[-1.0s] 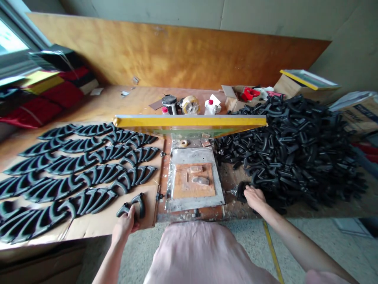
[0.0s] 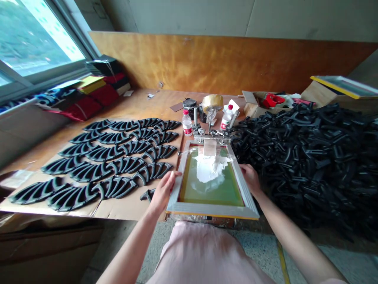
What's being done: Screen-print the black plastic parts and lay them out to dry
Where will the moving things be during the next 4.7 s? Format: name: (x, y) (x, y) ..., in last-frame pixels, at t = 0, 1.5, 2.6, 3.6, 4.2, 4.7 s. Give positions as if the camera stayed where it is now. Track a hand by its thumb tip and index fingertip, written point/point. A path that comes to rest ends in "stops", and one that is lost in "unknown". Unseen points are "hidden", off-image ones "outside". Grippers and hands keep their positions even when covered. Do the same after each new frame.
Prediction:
yellow-edged printing screen: (211, 178) (218, 157) (240, 131) (212, 180) (207, 177) (207, 178)
small wooden squeegee: (210, 148) (210, 148) (210, 148) (210, 148) (209, 183) (210, 183)
black plastic part: hidden (210, 178) (142, 199) stops
left hand: (175, 175)/(180, 172) (168, 144)/(178, 146) (151, 196)/(149, 206) (175, 176)/(181, 173) (183, 186)/(181, 181) (183, 186)/(182, 182)
right hand: (238, 167)/(233, 164) (238, 147)/(237, 149) (257, 192)/(252, 190) unknown

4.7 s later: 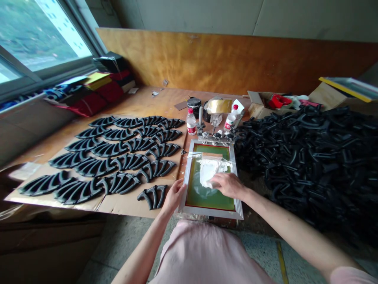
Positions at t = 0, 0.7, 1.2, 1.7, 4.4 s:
yellow-edged printing screen: (211, 177) (242, 130) stops
black plastic part: hidden (212, 177) (141, 201) (143, 200) hidden
black plastic part: hidden hidden hidden (252, 169) (212, 177)
left hand: (186, 185)/(185, 181) (185, 148)/(189, 148) (149, 199)/(154, 203) (152, 199)/(144, 211) (170, 130)/(182, 128)
right hand: (213, 184)/(208, 181) (216, 177)/(220, 178) (246, 175)/(241, 176) (247, 169)/(248, 166) (222, 175)/(225, 175)

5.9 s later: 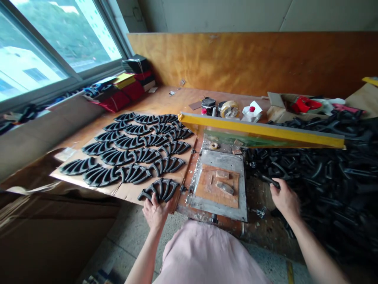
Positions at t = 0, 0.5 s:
black plastic part: (270, 181) (218, 180)
right hand: (271, 184)/(271, 180) (228, 184)/(223, 181)

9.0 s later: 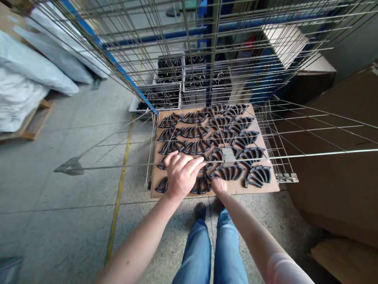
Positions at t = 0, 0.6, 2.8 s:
hinged wire rack shelf: (219, 136) (219, 140) (212, 145)
left hand: (204, 163)/(203, 159) (203, 167)/(203, 162) (206, 189)/(206, 189)
right hand: (214, 182)/(213, 182) (217, 183)/(217, 183) (240, 189)/(236, 190)

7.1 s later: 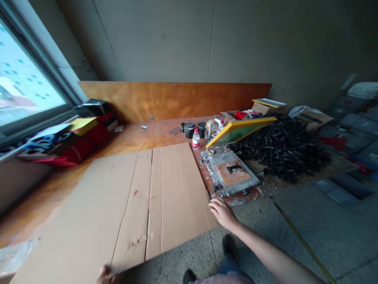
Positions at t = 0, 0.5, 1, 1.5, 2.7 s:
yellow-edged printing screen: (240, 132) (240, 132) (243, 152) (239, 164) (236, 164)
small wooden squeegee: hidden hidden (240, 134) (238, 148) (247, 157)
creased bare cardboard sheet: (127, 205) (145, 198) stops
right hand: (213, 208)/(208, 207) (232, 176)/(226, 168) (248, 145)/(244, 145) (232, 156)/(231, 154) (240, 167)/(240, 169)

